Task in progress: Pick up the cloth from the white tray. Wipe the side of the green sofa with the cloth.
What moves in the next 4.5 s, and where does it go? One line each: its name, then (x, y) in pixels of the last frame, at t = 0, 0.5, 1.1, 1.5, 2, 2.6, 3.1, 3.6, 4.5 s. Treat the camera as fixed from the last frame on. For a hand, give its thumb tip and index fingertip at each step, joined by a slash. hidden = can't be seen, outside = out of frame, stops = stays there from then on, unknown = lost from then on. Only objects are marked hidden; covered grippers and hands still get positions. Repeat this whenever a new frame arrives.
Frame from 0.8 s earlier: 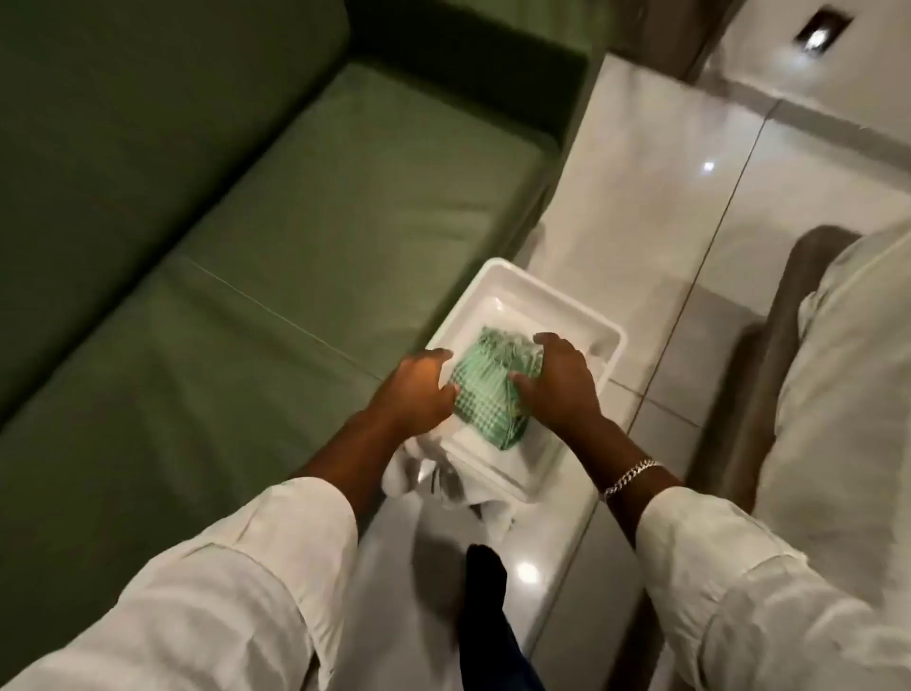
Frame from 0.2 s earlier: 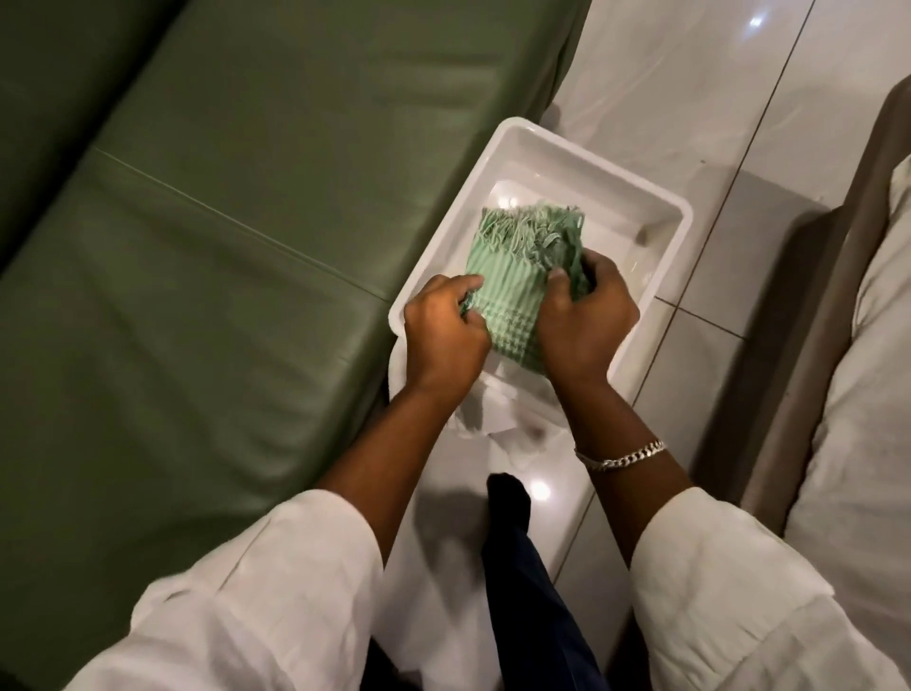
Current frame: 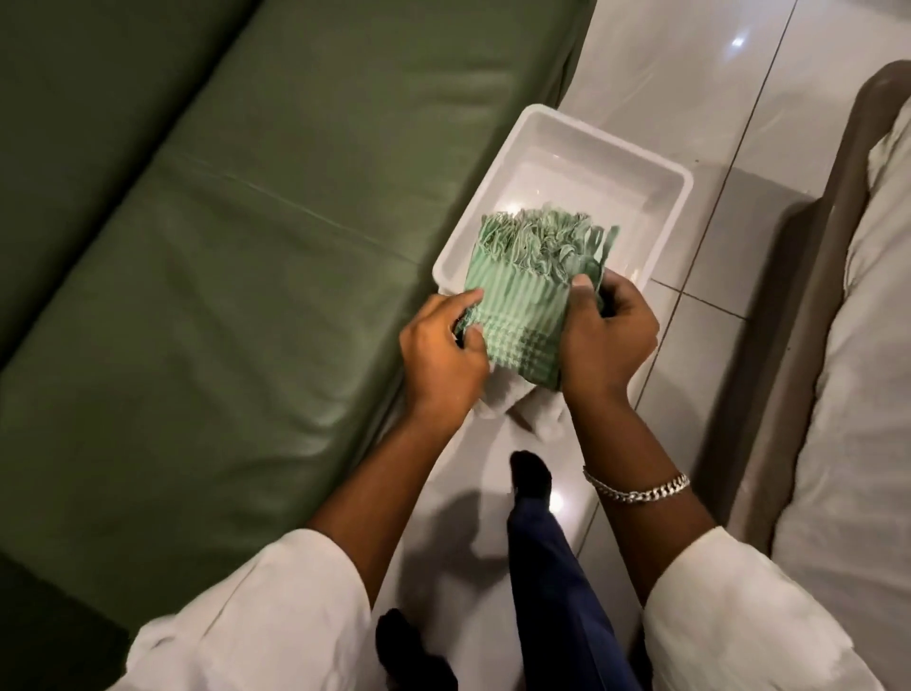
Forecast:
green checked fringed cloth: (534, 295) (413, 538) (348, 544) (344, 521) (343, 531) (345, 532) (340, 539) (346, 527) (361, 501)
left hand: (471, 326)/(477, 287) (369, 562)/(377, 534) (329, 584)/(329, 554) (298, 563)/(322, 531) (329, 545)/(336, 496) (330, 541)/(336, 494) (331, 539)/(337, 493) (340, 524)/(350, 476) (357, 492)/(369, 442)
right hand: (584, 279)/(579, 271) (441, 534)/(442, 532) (351, 533)/(367, 521) (345, 510)/(359, 495) (331, 534)/(354, 505) (336, 532)/(357, 508) (336, 538)/(355, 520) (337, 534)/(355, 509) (355, 505)/(374, 482)

